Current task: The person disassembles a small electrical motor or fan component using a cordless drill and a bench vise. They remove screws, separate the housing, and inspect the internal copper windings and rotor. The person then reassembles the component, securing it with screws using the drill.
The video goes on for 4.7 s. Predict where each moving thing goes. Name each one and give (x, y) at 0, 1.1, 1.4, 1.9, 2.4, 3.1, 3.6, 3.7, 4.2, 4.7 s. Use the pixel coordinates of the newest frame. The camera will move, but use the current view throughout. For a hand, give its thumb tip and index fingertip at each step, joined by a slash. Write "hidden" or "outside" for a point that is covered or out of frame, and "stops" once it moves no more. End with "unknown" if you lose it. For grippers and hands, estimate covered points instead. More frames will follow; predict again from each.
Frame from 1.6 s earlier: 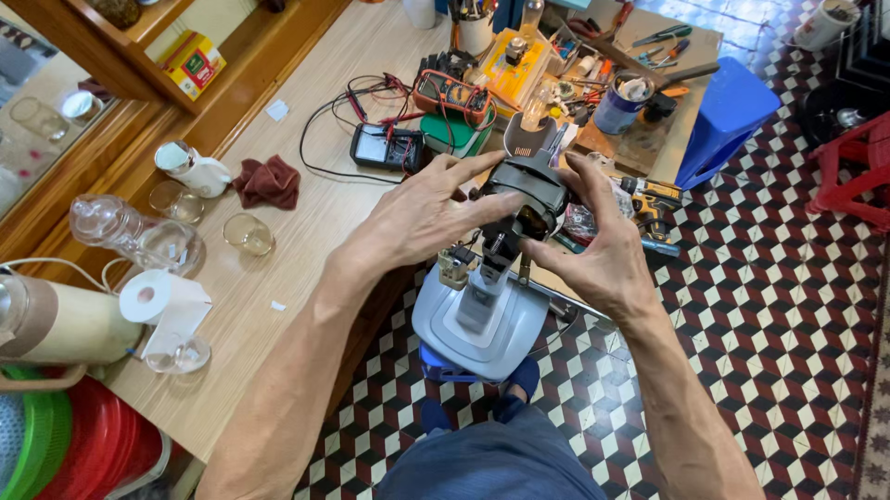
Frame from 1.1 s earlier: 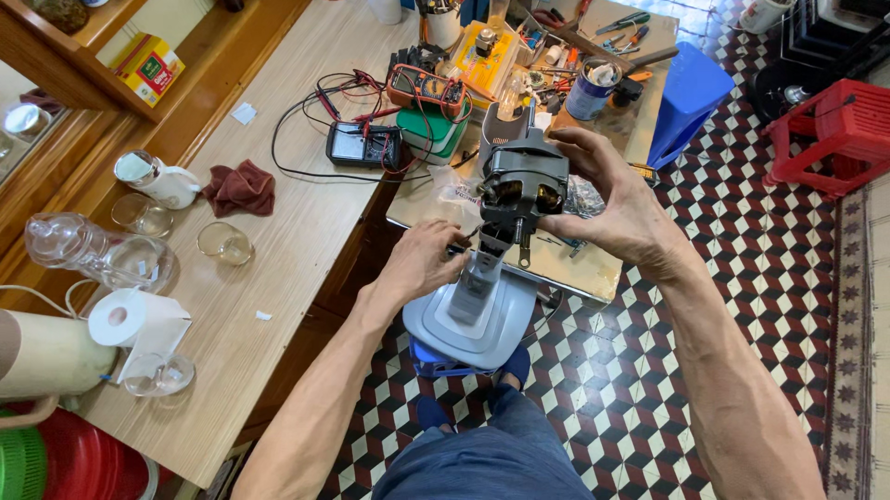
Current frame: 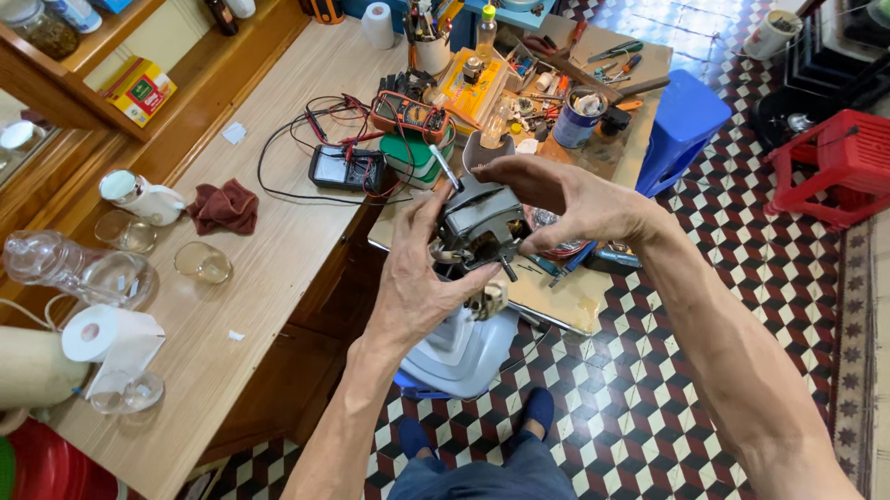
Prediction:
grey metal fan motor: (483, 222) (484, 219) (494, 235) (504, 225) (500, 222) (502, 221) (509, 220) (510, 221) (507, 216) (497, 228)
left hand: (495, 271)/(445, 177) (515, 259)/(445, 204) (527, 263)/(451, 221) (548, 254)/(465, 223) (535, 254)/(465, 222) (542, 257)/(469, 222) (546, 258)/(470, 218) (549, 260)/(469, 217) (542, 256)/(466, 216) (528, 258)/(458, 223)
right hand: (523, 253)/(477, 166) (513, 272)/(514, 268) (545, 251)/(544, 252) (546, 252)/(547, 237) (528, 262)/(527, 246) (530, 269)/(541, 238) (528, 259)/(541, 242) (544, 261)/(559, 239) (524, 244)/(538, 239) (567, 267)/(569, 264)

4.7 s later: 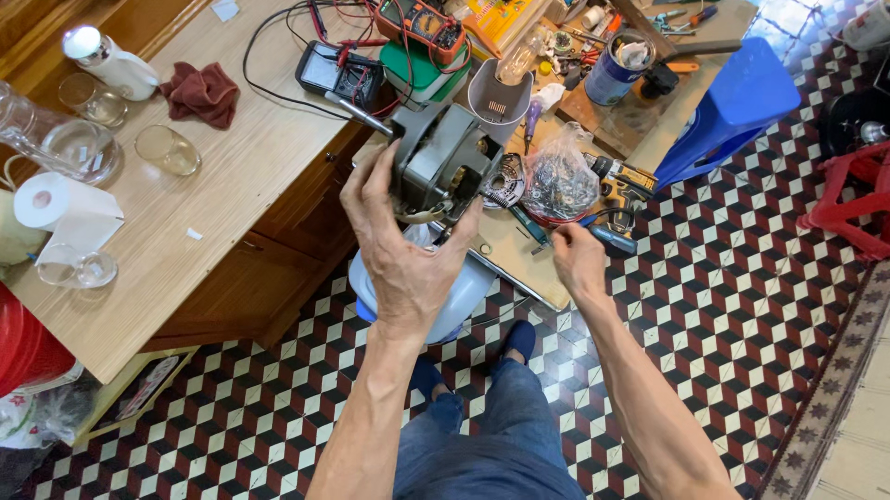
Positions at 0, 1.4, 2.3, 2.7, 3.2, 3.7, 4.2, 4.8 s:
grey metal fan motor: (442, 161) (444, 174) (439, 167) (451, 163) (453, 166) (449, 169) (459, 170) (442, 174)
left hand: (478, 205)/(391, 144) (465, 225)/(399, 147) (466, 219)/(387, 148) (478, 216)/(404, 145) (486, 215)/(409, 154) (506, 204)/(421, 175) (519, 195)/(437, 183) (517, 191)/(411, 174)
right hand: (552, 230)/(556, 227) (495, 195)/(482, 201) (509, 183)/(495, 191) (509, 183)/(496, 191) (497, 179)/(486, 187) (483, 161)/(475, 169) (496, 151)/(453, 143) (469, 144)/(431, 151)

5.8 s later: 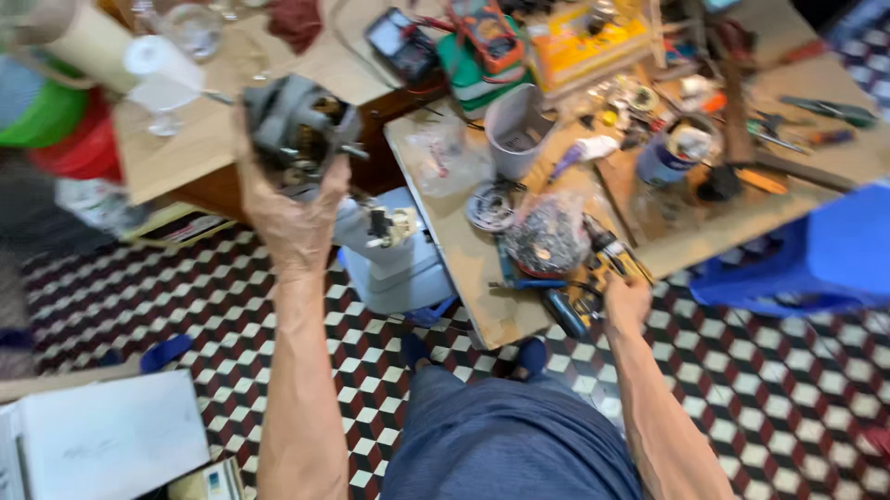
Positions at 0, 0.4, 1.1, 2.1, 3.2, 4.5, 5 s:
grey metal fan motor: (299, 129) (302, 138) (292, 143) (291, 141) (291, 139) (283, 147) (282, 148)
yellow and black cordless drill: (608, 267) (609, 261) (693, 276) (539, 247) (519, 240) (499, 249) (495, 256)
left hand: (344, 159)/(240, 109) (348, 175)/(235, 110) (353, 184)/(225, 116) (350, 185)/(219, 112) (346, 174)/(222, 119) (340, 189)/(221, 123) (342, 193)/(217, 123)
right hand: (609, 275)/(617, 281) (583, 271)/(593, 268) (653, 300)/(666, 286) (491, 297)/(486, 277) (468, 285)/(465, 279) (441, 301)/(438, 276) (436, 306)/(437, 283)

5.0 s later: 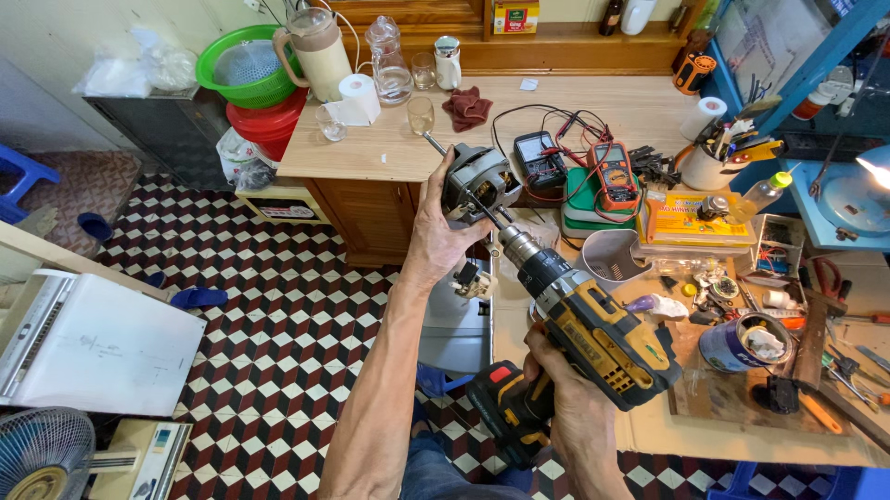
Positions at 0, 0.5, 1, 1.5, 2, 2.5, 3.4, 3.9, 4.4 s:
grey metal fan motor: (480, 181) (482, 182) (480, 183) (479, 182) (474, 182) (485, 183) (518, 178) stops
yellow and black cordless drill: (591, 331) (588, 331) (586, 333) (591, 332) (583, 332) (623, 368) (620, 332) (607, 324) (613, 324)
left hand: (496, 229)/(455, 147) (498, 228)/(456, 150) (498, 229)/(455, 149) (498, 229)/(455, 149) (490, 229)/(451, 149) (503, 235)/(456, 149) (542, 183)/(518, 140) stops
right hand: (534, 339)/(540, 323) (533, 340)/(536, 326) (530, 339)/(535, 324) (530, 338)/(530, 336) (526, 337)/(525, 335) (570, 370)/(575, 356) (584, 340)/(577, 324) (576, 335)/(567, 322) (579, 334)/(568, 316)

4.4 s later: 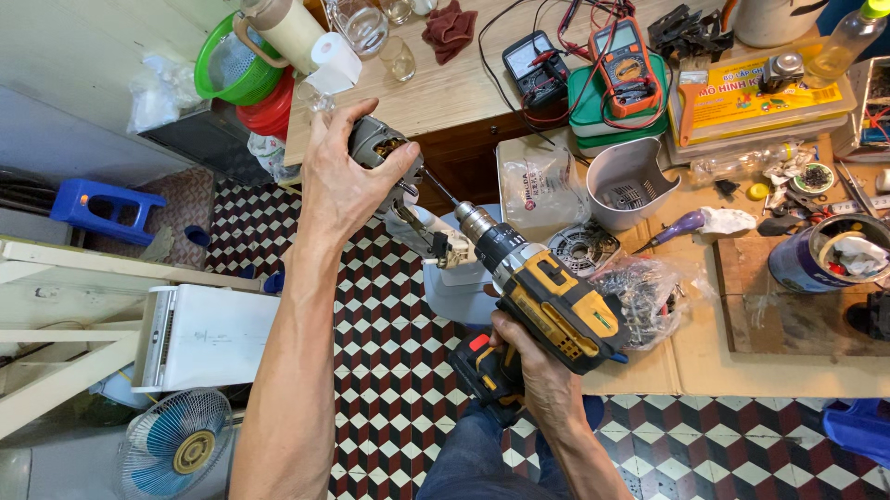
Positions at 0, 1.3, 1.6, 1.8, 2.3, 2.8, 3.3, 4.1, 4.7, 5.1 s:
yellow and black cordless drill: (548, 297) (547, 297) (545, 297) (530, 300) (552, 305) (552, 307) (553, 307) (553, 308) (552, 308) (546, 305)
left hand: (413, 151)/(369, 103) (414, 153)/(370, 105) (414, 154)/(370, 106) (415, 156)/(374, 107) (419, 148)/(376, 108) (417, 150)/(377, 110) (414, 150)/(374, 111) (416, 151)/(374, 109) (417, 153)/(374, 108) (403, 170)/(390, 119)
right hand: (500, 320)/(494, 296) (501, 318)/(499, 304) (498, 322)/(494, 308) (489, 327)/(491, 319) (505, 329)/(502, 319) stops

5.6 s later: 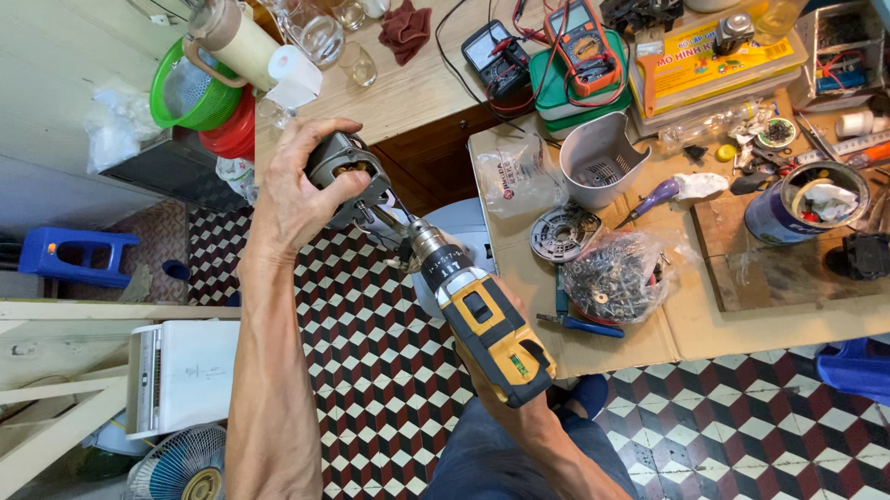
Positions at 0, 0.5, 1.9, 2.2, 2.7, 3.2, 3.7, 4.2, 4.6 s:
grey metal fan motor: (348, 172) (350, 185) (334, 190) (335, 189) (334, 188) (335, 191) (343, 196) (333, 173) (334, 170)
yellow and black cordless drill: (483, 322) (466, 330) (420, 361) (419, 362) (420, 361) (412, 369) (414, 366) (512, 383) (682, 434)
left hand: (361, 182)/(353, 132) (357, 138)/(347, 116) (349, 159)/(363, 118) (350, 160)/(363, 116) (350, 159)/(363, 120) (351, 161)/(362, 124) (351, 160)/(361, 132) (358, 125)/(342, 81) (498, 293)/(505, 272)
right hand: (478, 359)/(465, 343) (452, 343)/(458, 306) (415, 355)/(447, 296) (414, 356)/(447, 299) (413, 355)/(447, 297) (413, 353)/(441, 301) (426, 353)/(437, 301) (515, 376)/(539, 325) (642, 444)/(664, 433)

